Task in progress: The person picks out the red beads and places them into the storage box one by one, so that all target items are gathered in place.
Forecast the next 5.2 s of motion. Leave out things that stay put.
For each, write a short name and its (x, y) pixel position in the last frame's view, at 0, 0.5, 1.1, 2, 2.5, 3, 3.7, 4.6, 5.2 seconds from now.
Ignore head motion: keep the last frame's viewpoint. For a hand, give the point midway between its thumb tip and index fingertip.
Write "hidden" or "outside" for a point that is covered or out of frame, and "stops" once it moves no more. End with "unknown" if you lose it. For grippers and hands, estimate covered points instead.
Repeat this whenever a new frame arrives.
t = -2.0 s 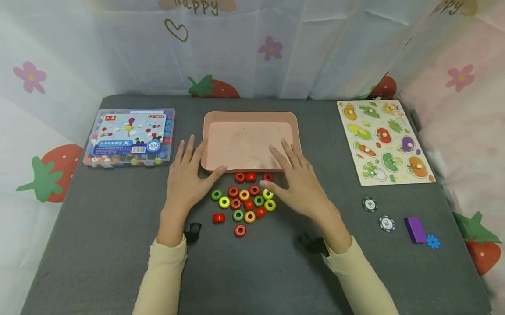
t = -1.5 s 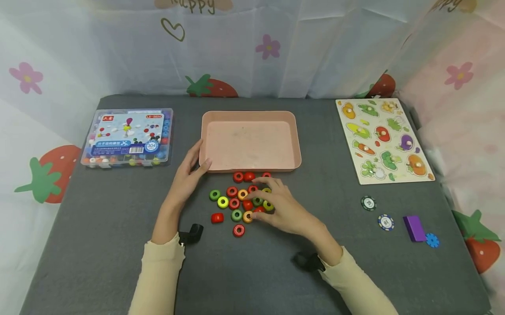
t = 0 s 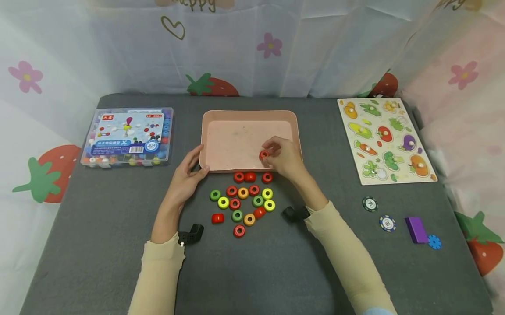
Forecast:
red ring bead: (260, 213) (260, 213) (260, 212) (273, 156) (267, 156) stops
red ring bead: (267, 178) (267, 178) (267, 178) (267, 178) (267, 178) (267, 178) (267, 181) (270, 165) (272, 139)
right hand: (260, 155) (265, 179) (256, 210) (270, 154) (265, 153) (268, 157) (265, 181) (267, 169) (267, 150)

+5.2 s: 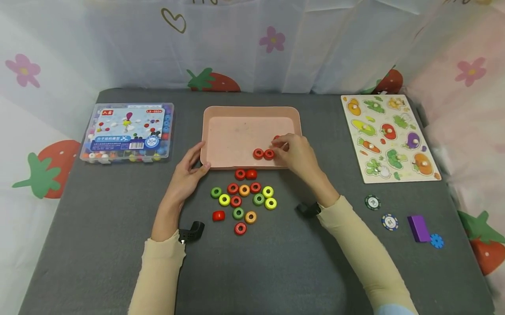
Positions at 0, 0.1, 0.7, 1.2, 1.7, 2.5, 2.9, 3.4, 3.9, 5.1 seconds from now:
red ring bead: (277, 138) (279, 118) stops
red ring bead: (256, 187) (256, 187) (256, 187) (255, 186) (257, 169) (262, 146) (263, 147) (267, 141) stops
red ring bead: (252, 174) (252, 174) (252, 174) (252, 174) (252, 174) (252, 174) (252, 174) (252, 174) (253, 182) (260, 144)
right hand: (269, 147) (268, 149) (261, 171) (253, 185) (254, 171) (260, 148) (258, 148) (248, 177) (250, 182) (256, 146)

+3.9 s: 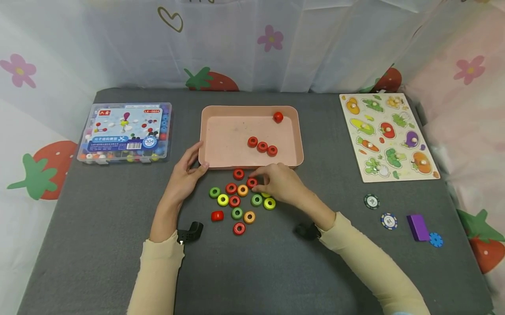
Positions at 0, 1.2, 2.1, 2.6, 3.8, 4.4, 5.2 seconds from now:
red ring bead: (252, 182) (258, 143) (252, 137) stops
red ring bead: (238, 174) (238, 174) (238, 174) (247, 181) (264, 147) (260, 134) (260, 134)
right hand: (249, 182) (255, 146) (237, 176) (242, 181) (258, 148) (257, 148) (229, 188)

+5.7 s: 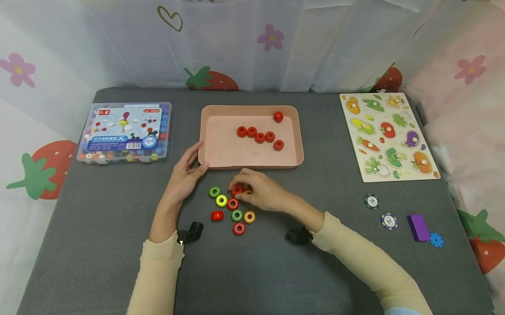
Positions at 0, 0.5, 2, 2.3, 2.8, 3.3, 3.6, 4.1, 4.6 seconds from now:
red ring bead: (237, 190) (253, 151) (265, 138) stops
red ring bead: (233, 204) (233, 204) (233, 204) (233, 204) (233, 202) (253, 156) (259, 146) stops
right hand: (231, 192) (246, 153) (241, 161) (233, 191) (231, 199) (249, 158) (254, 148) stops

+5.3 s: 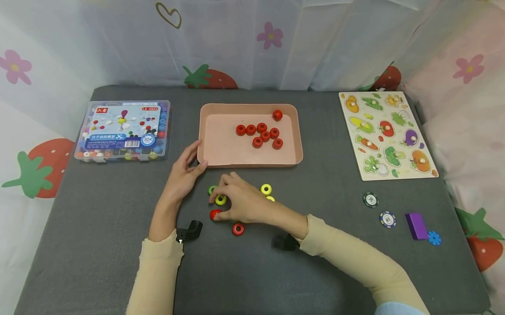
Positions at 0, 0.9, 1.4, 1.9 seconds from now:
red ring bead: (215, 214) (239, 157) (250, 148) (246, 145)
right hand: (214, 207) (234, 158) (249, 146) (241, 162)

